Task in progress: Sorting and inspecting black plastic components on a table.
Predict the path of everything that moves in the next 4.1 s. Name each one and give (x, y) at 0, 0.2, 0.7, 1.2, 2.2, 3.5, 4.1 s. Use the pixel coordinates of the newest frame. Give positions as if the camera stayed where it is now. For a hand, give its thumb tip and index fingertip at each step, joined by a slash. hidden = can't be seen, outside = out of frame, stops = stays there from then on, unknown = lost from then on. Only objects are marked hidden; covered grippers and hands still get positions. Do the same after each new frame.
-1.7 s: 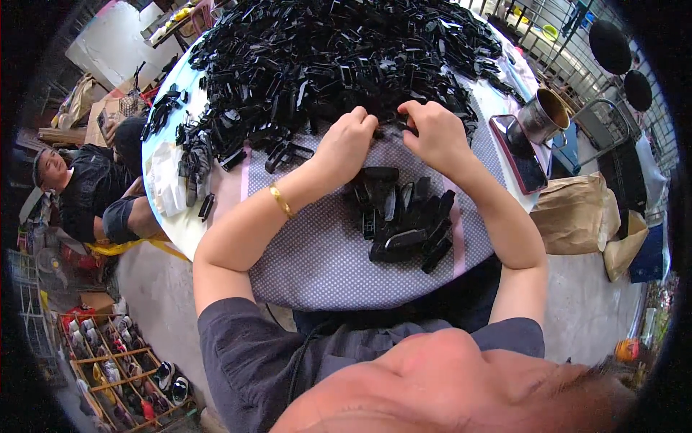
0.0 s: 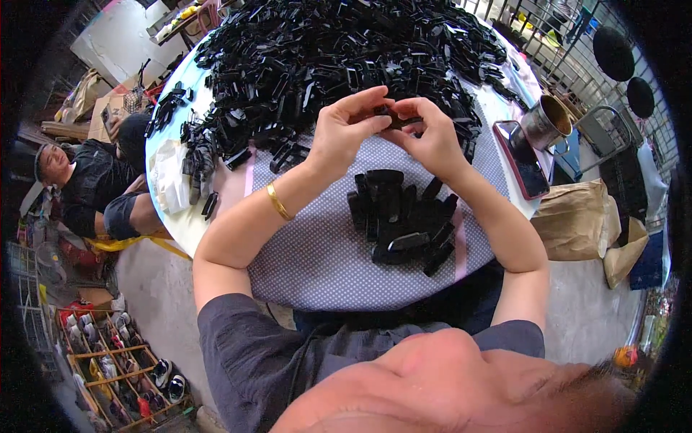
black plastic component: hidden hidden hidden hidden (381, 112) (396, 118) hidden
left hand: (385, 120)/(384, 90) (386, 121)/(394, 99) (387, 117)/(398, 105) (398, 156)/(399, 146) (375, 122)/(379, 102) (382, 108)/(393, 96) (406, 175)/(418, 152)
right hand: (390, 127)/(392, 108) (384, 139)/(387, 124) (390, 140)/(394, 122) (414, 155)/(413, 144) (403, 122)/(395, 109) (385, 137)/(387, 125) (393, 146)/(382, 132)

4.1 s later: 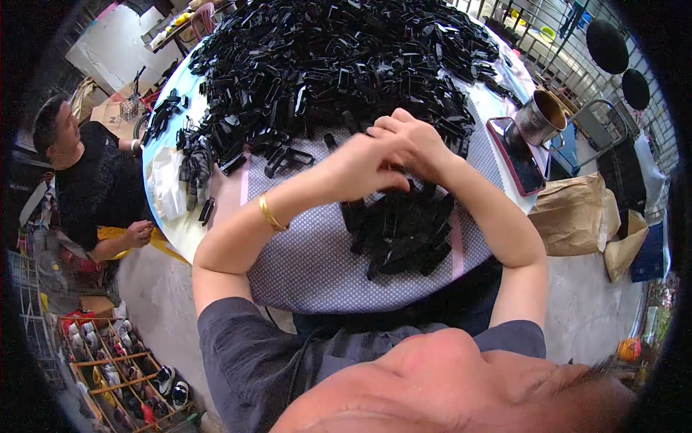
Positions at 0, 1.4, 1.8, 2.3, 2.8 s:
left hand: (400, 176)/(412, 152) (372, 117)/(374, 101) (372, 112)/(380, 99) (397, 165)/(408, 146) (412, 199)/(421, 184)
right hand: (387, 147)/(375, 133) (396, 116)/(389, 108) (380, 132)/(380, 121) (435, 121)/(443, 108) (504, 156)/(522, 136)

